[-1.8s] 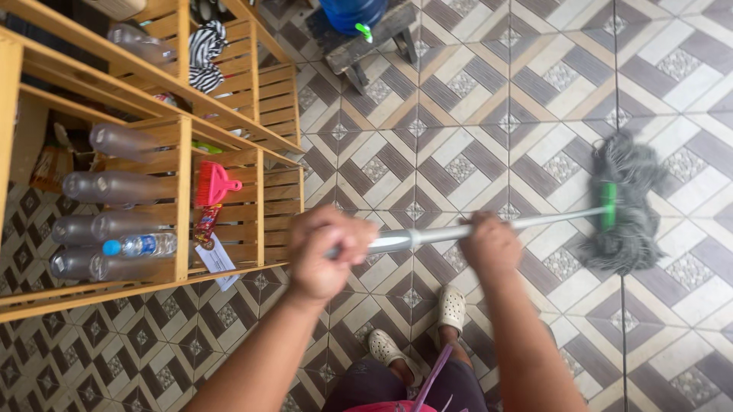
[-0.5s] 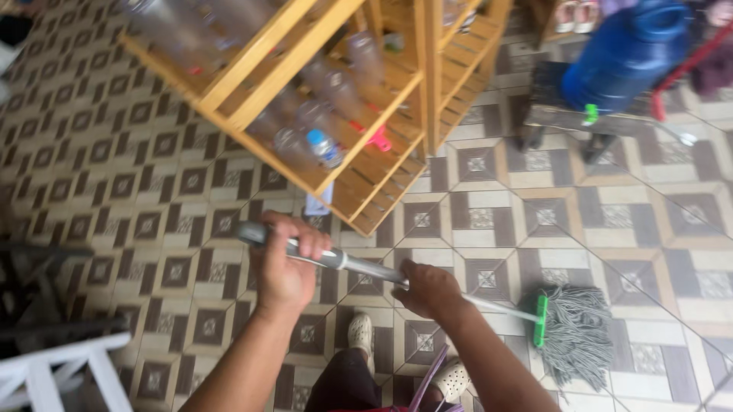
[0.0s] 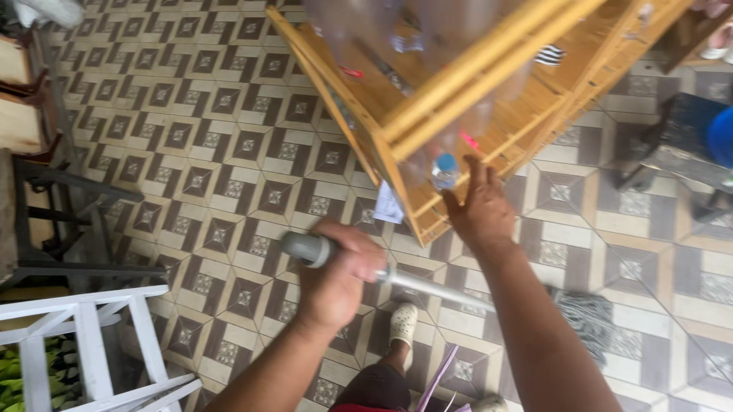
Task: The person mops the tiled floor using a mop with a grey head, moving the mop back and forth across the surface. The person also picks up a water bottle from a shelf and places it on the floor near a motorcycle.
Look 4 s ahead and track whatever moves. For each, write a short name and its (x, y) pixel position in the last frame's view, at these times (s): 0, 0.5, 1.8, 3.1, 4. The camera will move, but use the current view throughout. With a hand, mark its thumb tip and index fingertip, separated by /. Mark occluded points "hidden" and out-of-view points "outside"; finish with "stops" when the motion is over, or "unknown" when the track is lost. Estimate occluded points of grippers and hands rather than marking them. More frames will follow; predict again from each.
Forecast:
grey string mop with green clamp: (429, 287) (456, 265) outside hidden hidden
small water bottle with blue cap: (444, 172) (477, 206) outside outside outside
left hand: (349, 251)/(347, 251) (455, 262)/(453, 253) outside unknown
right hand: (443, 195)/(465, 161) (473, 207)/(499, 199) outside outside outside

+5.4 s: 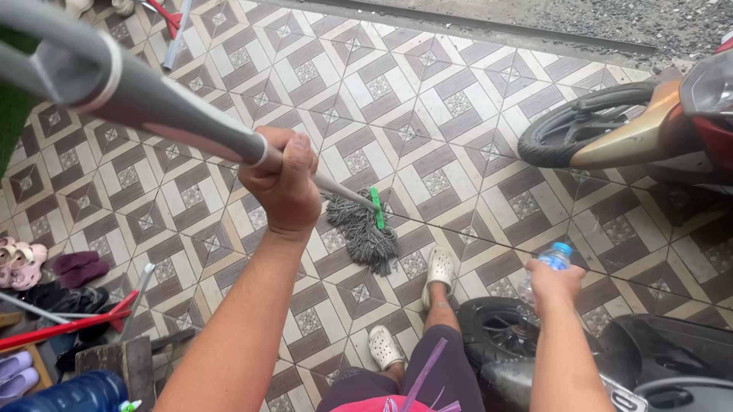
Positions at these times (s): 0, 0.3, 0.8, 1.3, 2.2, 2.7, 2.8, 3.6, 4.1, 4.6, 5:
grey string mop with green clamp: (309, 177) (212, 235) (125, 390) outside outside outside outside outside outside (320, 379) (175, 398)
small water bottle with blue cap: (547, 268) (478, 275) (299, 313) outside outside outside outside outside outside hidden hidden
left hand: (300, 139)/(299, 152) (213, 211)/(216, 220) outside outside outside outside outside outside outside outside outside
right hand: (530, 262)/(568, 270) (468, 270)/(500, 266) (328, 317)/(335, 271) outside outside outside outside (256, 398)/(255, 387) (207, 387)/(220, 377) (352, 360)/(355, 350) (219, 370)/(233, 362)

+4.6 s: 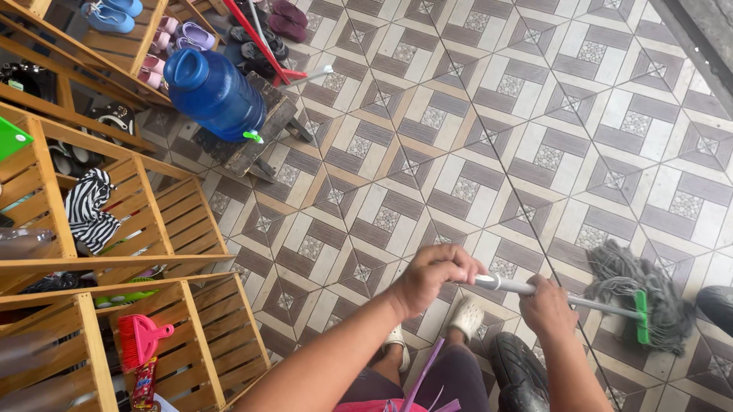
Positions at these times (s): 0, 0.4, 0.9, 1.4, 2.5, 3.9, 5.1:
grey string mop with green clamp: (550, 294) (474, 212) (573, 280) (552, 239) (630, 244) (681, 365) (666, 271)
left hand: (459, 270)/(465, 280) (365, 269)/(357, 272) (486, 258)/(483, 265) (450, 230)/(446, 238) (587, 153)/(555, 167) (663, 332)/(650, 337) (731, 235)/(662, 243)
right hand: (521, 287)/(525, 281) (441, 207)/(452, 210) (531, 262)/(538, 265) (501, 218)/(505, 227) (554, 216)/(557, 216) (611, 321)/(609, 327) (574, 231)/(570, 233)

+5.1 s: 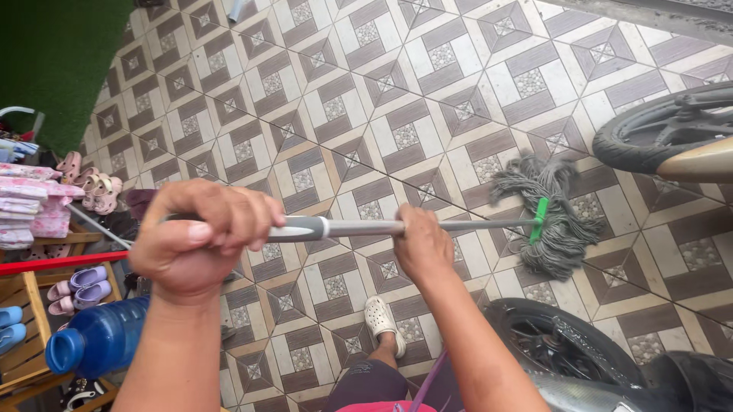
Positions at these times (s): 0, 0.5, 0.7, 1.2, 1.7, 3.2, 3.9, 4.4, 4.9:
grey string mop with green clamp: (418, 227) (495, 262) (386, 235) (368, 211) (279, 210) (328, 190) (313, 204) (441, 181) (438, 176)
left hand: (199, 233)/(220, 249) (366, 245)/(366, 257) (190, 242)/(207, 256) (227, 248)/(233, 253) (97, 285)/(110, 288) (138, 238)/(153, 248) (86, 262)/(108, 268) (310, 216)/(319, 221) (297, 207)/(307, 210)
right hand: (403, 223)/(405, 226) (472, 253)/(479, 259) (381, 234)/(388, 238) (385, 221)/(390, 221) (303, 224)/(312, 224) (345, 205)/(353, 205) (334, 227)/(326, 224) (444, 197)/(447, 198) (444, 198)/(439, 194)

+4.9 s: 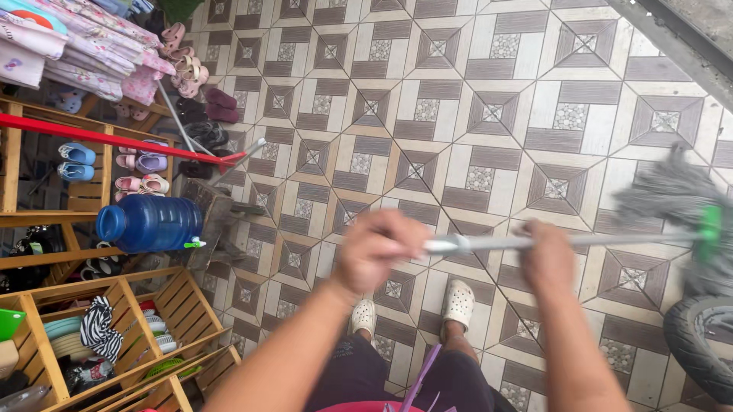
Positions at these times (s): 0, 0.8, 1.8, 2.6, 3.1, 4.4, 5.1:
grey string mop with green clamp: (547, 241) (447, 271) (444, 286) (441, 212) (569, 200) (491, 195) (591, 145)
left hand: (391, 249)/(400, 253) (283, 243)/(292, 252) (297, 260)/(301, 269) (296, 268)/(301, 270) (451, 240)/(453, 244) (316, 236)/(331, 235) (476, 200)/(478, 204)
right hand: (524, 238)/(519, 230) (439, 252)/(443, 259) (436, 263)/(443, 269) (447, 217)/(441, 207) (549, 215)/(542, 200) (479, 212)/(474, 201) (570, 175)/(568, 162)

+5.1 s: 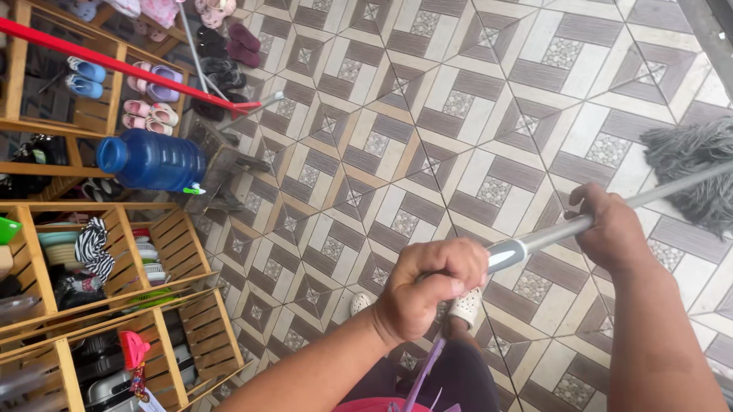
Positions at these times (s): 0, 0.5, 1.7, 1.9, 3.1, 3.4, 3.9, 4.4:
grey string mop with green clamp: (596, 217) (589, 208) (541, 211) (600, 205) (545, 214) (591, 214) (591, 210) (591, 227)
left hand: (447, 290)/(449, 292) (437, 280)/(442, 286) (366, 267)/(370, 275) (441, 260)/(447, 268) (397, 296)/(399, 301) (444, 276)/(446, 285) (442, 265)/(444, 274) (450, 291)/(449, 300)
right hand: (570, 221)/(572, 207) (563, 205)/(570, 192) (512, 216)/(521, 204) (563, 202)/(575, 191) (517, 231)/(525, 219) (567, 223)/(574, 209) (558, 227)/(567, 212) (561, 247)/(566, 235)

